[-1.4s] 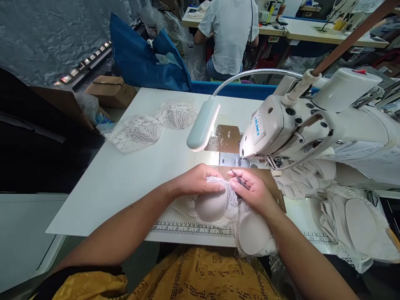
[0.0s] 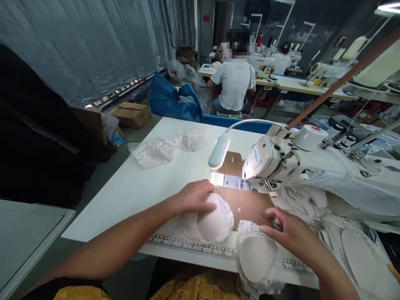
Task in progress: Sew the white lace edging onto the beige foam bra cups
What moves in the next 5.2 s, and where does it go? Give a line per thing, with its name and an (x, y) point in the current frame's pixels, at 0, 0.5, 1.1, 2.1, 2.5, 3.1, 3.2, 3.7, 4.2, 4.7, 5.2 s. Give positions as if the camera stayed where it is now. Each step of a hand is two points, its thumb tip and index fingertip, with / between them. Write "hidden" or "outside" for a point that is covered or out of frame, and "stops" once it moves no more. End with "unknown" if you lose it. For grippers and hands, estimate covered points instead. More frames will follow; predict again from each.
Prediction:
lace-covered foam bra cup: (212, 219) (182, 216) (161, 155) hidden hidden (157, 151) stops
lace-covered foam bra cup: (256, 253) (222, 222) (191, 140) stops
black thread snips: (274, 223) (244, 206) hidden outside outside (347, 280) (343, 275) (316, 265) (301, 248) stops
beige foam cup with loose lace: hidden hidden hidden (381, 260) (386, 259) (388, 251) (396, 247) (300, 255) (235, 246) (217, 240) (227, 238)
left hand: (215, 205)/(210, 200) (175, 206)/(182, 197) (167, 163)/(166, 151) (355, 274)/(382, 262) (392, 270)/(370, 247) (395, 246)/(374, 236) outside/(381, 227) (298, 249)/(286, 211) (238, 244)/(227, 237) (214, 218)/(219, 218) (194, 196)/(189, 207)
right hand: (261, 227)/(264, 218) (234, 207)/(230, 208) (196, 170)/(188, 164) outside/(337, 289) outside/(369, 291) (349, 282)/(351, 259) (346, 277)/(348, 256) (313, 270)/(314, 247) (261, 225)/(246, 215) (230, 214)/(223, 218) (243, 242)/(234, 226)

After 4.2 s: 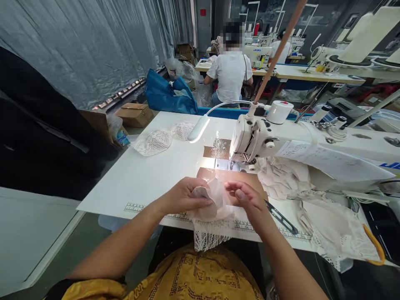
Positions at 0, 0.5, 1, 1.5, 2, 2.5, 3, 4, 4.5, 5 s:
beige foam cup with loose lace: (211, 207) (197, 204) (207, 204) (215, 205) (222, 206) (209, 232) (214, 217) (213, 198) (217, 199) (217, 196)
beige foam cup with loose lace: hidden hidden (171, 194) (151, 184) stops
left hand: (212, 204)/(206, 201) (194, 186)/(201, 188) (177, 168)/(175, 179) (197, 208)/(200, 179) (194, 204)/(198, 211) (205, 221)/(214, 191) (201, 206)/(208, 208) (195, 187)/(208, 188) (199, 200)/(209, 192) (196, 230)/(196, 223)
right hand: (235, 191)/(226, 186) (209, 184)/(205, 189) (219, 204)/(216, 196) unknown

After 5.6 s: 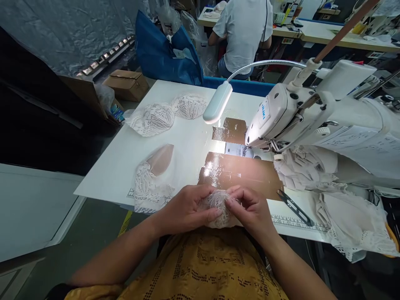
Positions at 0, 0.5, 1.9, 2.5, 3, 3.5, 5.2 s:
beige foam cup with loose lace: (220, 208) (222, 212) (224, 153) (226, 156) (229, 148) (228, 146) (149, 154)
left hand: (219, 212)/(220, 203) (222, 200)/(226, 203) (241, 163)/(235, 169) (240, 161)/(244, 159) (241, 156)/(245, 155) (238, 154)/(243, 148) (178, 185)/(178, 164)
right hand: (226, 200)/(229, 206) (227, 199)/(229, 203) (260, 167)/(250, 165) (253, 168)/(242, 164) (255, 166)/(242, 156) (254, 168)/(242, 157) unknown

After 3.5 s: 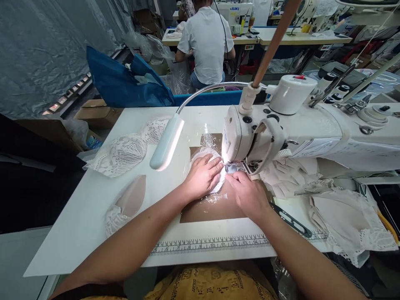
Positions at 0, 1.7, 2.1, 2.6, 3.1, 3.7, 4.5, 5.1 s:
beige foam cup with loose lace: (207, 169) (124, 198) (118, 196) stops
beige foam cup with loose lace: (126, 203) hidden (227, 214) (217, 238) (208, 226) (223, 212) (211, 233) (211, 236)
left hand: (220, 175)/(224, 165) (154, 235)/(152, 207) (168, 226)/(179, 221) (201, 257)/(207, 215) (185, 217)/(204, 219) (200, 276)/(201, 287) (209, 238)/(210, 231) (215, 228)/(212, 236)

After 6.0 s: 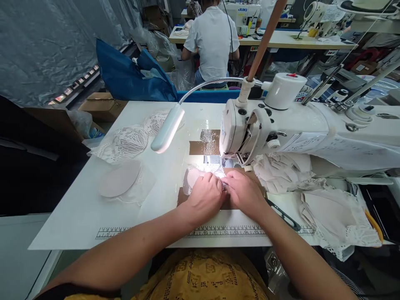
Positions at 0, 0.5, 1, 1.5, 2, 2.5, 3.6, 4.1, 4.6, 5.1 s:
beige foam cup with loose lace: (201, 180) (205, 175) (205, 166) (205, 162) (207, 187) (209, 196) (209, 182) (207, 183) (205, 184) (201, 181)
right hand: (231, 184)/(224, 187) (233, 184)/(223, 181) (235, 180)/(222, 170) (237, 182)/(222, 172) (236, 183)/(223, 179) (232, 181)/(223, 176) (233, 179)/(225, 176) (235, 180)/(226, 173) (233, 191)/(224, 191) (237, 197)/(225, 193)

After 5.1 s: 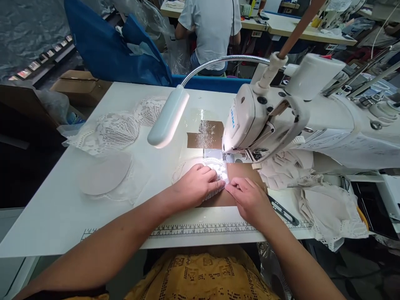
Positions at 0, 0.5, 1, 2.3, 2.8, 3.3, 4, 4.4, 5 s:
beige foam cup with loose lace: (201, 177) (200, 176) (201, 177) (201, 158) (200, 154) (204, 174) (205, 178) (204, 170) (205, 167)
left hand: (217, 186)/(225, 184) (215, 186)/(226, 184) (215, 185)/(225, 175) (213, 169)/(224, 167) (210, 160)/(223, 158) (214, 170)/(216, 164) (217, 176)/(223, 170) (217, 172)/(221, 166) (215, 175)/(223, 168)
right hand: (239, 193)/(225, 189) (239, 191)/(226, 185) (239, 190)/(225, 184) (235, 176)/(224, 169) (233, 172)/(221, 164) (236, 171)/(224, 163) (233, 174)/(223, 168) stops

